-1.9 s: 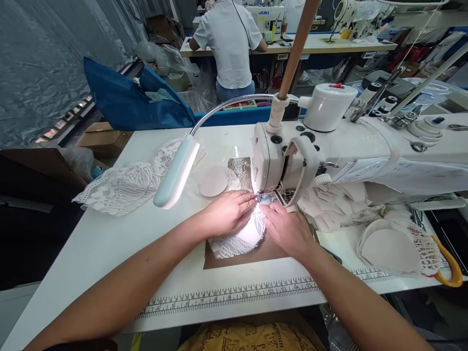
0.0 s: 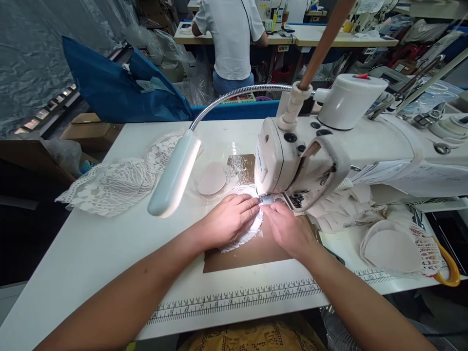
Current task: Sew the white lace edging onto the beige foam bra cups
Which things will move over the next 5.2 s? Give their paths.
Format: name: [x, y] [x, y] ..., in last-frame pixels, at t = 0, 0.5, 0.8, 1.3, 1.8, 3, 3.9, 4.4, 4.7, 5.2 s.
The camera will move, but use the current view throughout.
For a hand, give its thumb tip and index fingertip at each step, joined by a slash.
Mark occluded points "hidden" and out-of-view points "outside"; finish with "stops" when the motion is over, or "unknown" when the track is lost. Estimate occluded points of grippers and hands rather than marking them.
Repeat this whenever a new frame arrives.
beige foam bra cup with white lace: [244, 222] [241, 213] [240, 206] [238, 199] [237, 199] [237, 194] [236, 194] [236, 191] [236, 187] [233, 184]
left hand: [254, 219]/[262, 209] [252, 215]/[262, 207] [253, 213]/[258, 200] [250, 227]/[252, 209] [245, 215]/[240, 222] [249, 227]/[258, 214] [251, 229]/[260, 221] [254, 220]/[261, 211] [253, 216]/[260, 208] [250, 208]/[260, 201]
right hand: [273, 215]/[260, 205] [275, 219]/[260, 211] [273, 216]/[259, 207] [276, 221]/[260, 212] [276, 220]/[259, 210] [278, 224]/[261, 217] [278, 226]/[263, 224] [278, 227]/[263, 225] [277, 222]/[262, 215] [278, 219]/[261, 206]

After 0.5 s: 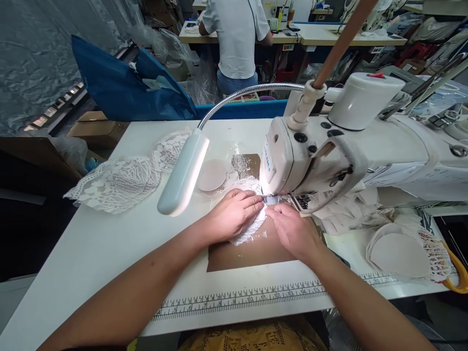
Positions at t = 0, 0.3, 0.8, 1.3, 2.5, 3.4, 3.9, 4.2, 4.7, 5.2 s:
beige foam bra cup with white lace: [212, 175] [212, 175] [212, 175] [212, 175] [212, 175] [212, 175] [212, 175] [212, 175] [212, 175] [196, 196]
beige foam bra cup with white lace: [245, 213] [244, 206] [242, 199] [242, 198] [241, 193] [241, 194] [240, 190] [240, 187] [237, 183] [237, 203]
left hand: [256, 215]/[266, 207] [257, 213]/[262, 200] [254, 227]/[257, 209] [249, 215]/[244, 222] [253, 227]/[262, 214] [255, 229]/[264, 221] [258, 220]/[265, 211] [257, 216]/[264, 208] [254, 208]/[264, 201] [257, 229]/[251, 207]
right hand: [279, 220]/[264, 211] [277, 217]/[263, 207] [280, 222]/[264, 213] [280, 220]/[263, 210] [282, 224]/[264, 217] [282, 226]/[267, 224] [282, 228]/[267, 225] [281, 222]/[266, 215] [282, 219]/[265, 206] [284, 217]/[270, 208]

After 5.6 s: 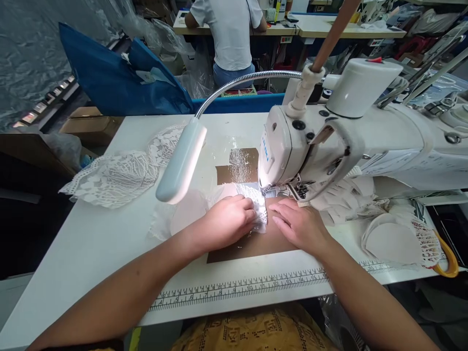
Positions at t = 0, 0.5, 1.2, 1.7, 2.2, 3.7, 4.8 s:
beige foam bra cup with white lace: [238, 203] [238, 203] [234, 201] [234, 200] [234, 197] [222, 195] [239, 260]
black thread snips: [339, 249] [339, 249] [339, 249] [339, 249] [339, 249] [311, 237] [278, 222]
left hand: [255, 224]/[247, 226] [261, 219]/[258, 219] [257, 220]/[261, 215] [256, 225]/[264, 213] [258, 220]/[264, 204] [239, 208]/[246, 210] [251, 237]/[249, 235]
right hand: [280, 214]/[270, 209] [269, 223]/[268, 227] [272, 224]/[271, 229] [272, 224]/[273, 230] [273, 221]/[270, 225] [318, 242]/[306, 230] [278, 227]/[264, 215]

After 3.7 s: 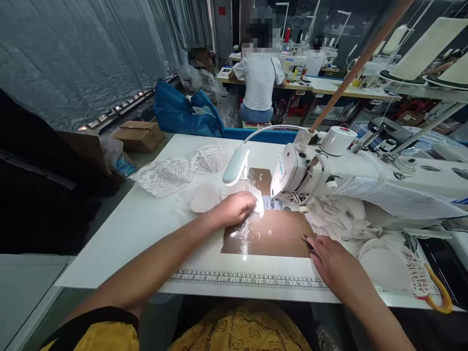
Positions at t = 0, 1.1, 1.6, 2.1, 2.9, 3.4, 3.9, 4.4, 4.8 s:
beige foam bra cup with white lace: [241, 198] [251, 248] [253, 245] [254, 248] [263, 249] [260, 253] [259, 249] stops
black thread snips: [310, 246] [283, 223] [272, 226] [271, 226] [284, 227] [282, 231] [276, 224] [274, 227] [279, 218]
left hand: [253, 210]/[258, 213] [262, 231]/[259, 232] [264, 227]/[263, 233] [268, 230]/[258, 238] [231, 209]/[234, 210] [258, 232]/[255, 235] [267, 228]/[268, 232] [267, 230]/[264, 237] [268, 229]/[265, 236]
right hand: [316, 250]/[306, 240] [283, 226]/[273, 218] [269, 232]/[264, 228] [267, 231]/[263, 230] [276, 230]/[275, 236] [276, 235]/[277, 241] [275, 226]/[268, 224] [267, 231]/[264, 227] [274, 219]/[272, 222]

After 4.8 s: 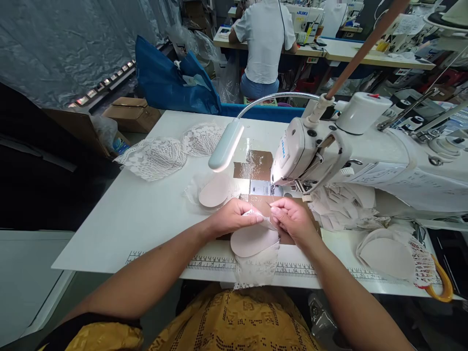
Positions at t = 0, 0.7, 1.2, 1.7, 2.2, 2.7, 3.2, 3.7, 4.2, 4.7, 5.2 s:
beige foam bra cup with white lace: [214, 191] [214, 191] [214, 191] [214, 191] [223, 216] [229, 229] [233, 228] [234, 230] [236, 229] [236, 232] [234, 239]
beige foam bra cup with white lace: [254, 242] [253, 248] [252, 246] [255, 248] [286, 259] stops
black thread snips: [278, 209] [276, 220] [272, 219] [278, 206] [280, 235] [262, 210] [266, 208] [267, 210] [265, 210] [264, 212] [295, 218]
left hand: [264, 219]/[262, 225] [265, 228]/[266, 214] [265, 224]/[264, 228] [257, 225]/[249, 230] [236, 195]/[234, 198] [242, 210]/[246, 207] [239, 212]/[242, 211] [254, 213]/[253, 216] [255, 212]/[256, 213] [256, 216]/[245, 221] [246, 226]/[245, 219]
right hand: [272, 208]/[270, 211] [266, 223]/[263, 208] [268, 223]/[263, 216] [276, 211]/[273, 206] [284, 238]/[284, 245] [252, 212]/[257, 218] [255, 211]/[255, 203] [256, 210]/[253, 207] [258, 213]/[255, 208] [259, 214]/[256, 213] [283, 224]/[283, 211]

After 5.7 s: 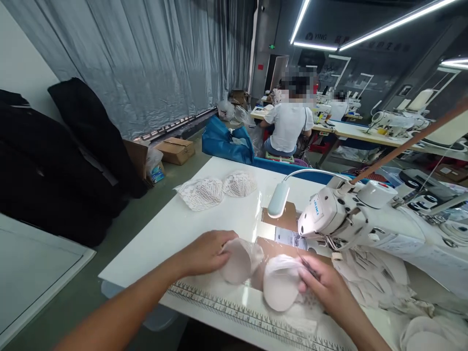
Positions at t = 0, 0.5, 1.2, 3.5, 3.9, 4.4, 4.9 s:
beige foam bra cup with white lace: [238, 260] [204, 191] hidden hidden hidden hidden hidden
beige foam bra cup with white lace: [284, 283] [231, 183] hidden hidden hidden hidden hidden
black thread snips: [310, 269] [243, 195] hidden hidden [346, 315] stops
beige foam bra cup with loose lace: hidden hidden hidden [350, 294] [291, 310] [288, 332] [294, 342]
left hand: [229, 254]/[231, 254] [206, 191]/[207, 184] [373, 323]/[397, 322] [250, 279]/[255, 241] [271, 315]/[271, 314] outside/[283, 275] [294, 317]/[295, 332]
right hand: [298, 267]/[291, 266] [243, 195]/[236, 190] outside/[349, 335] [310, 342]/[297, 335] [326, 324]/[329, 317] outside [301, 346]/[294, 331]

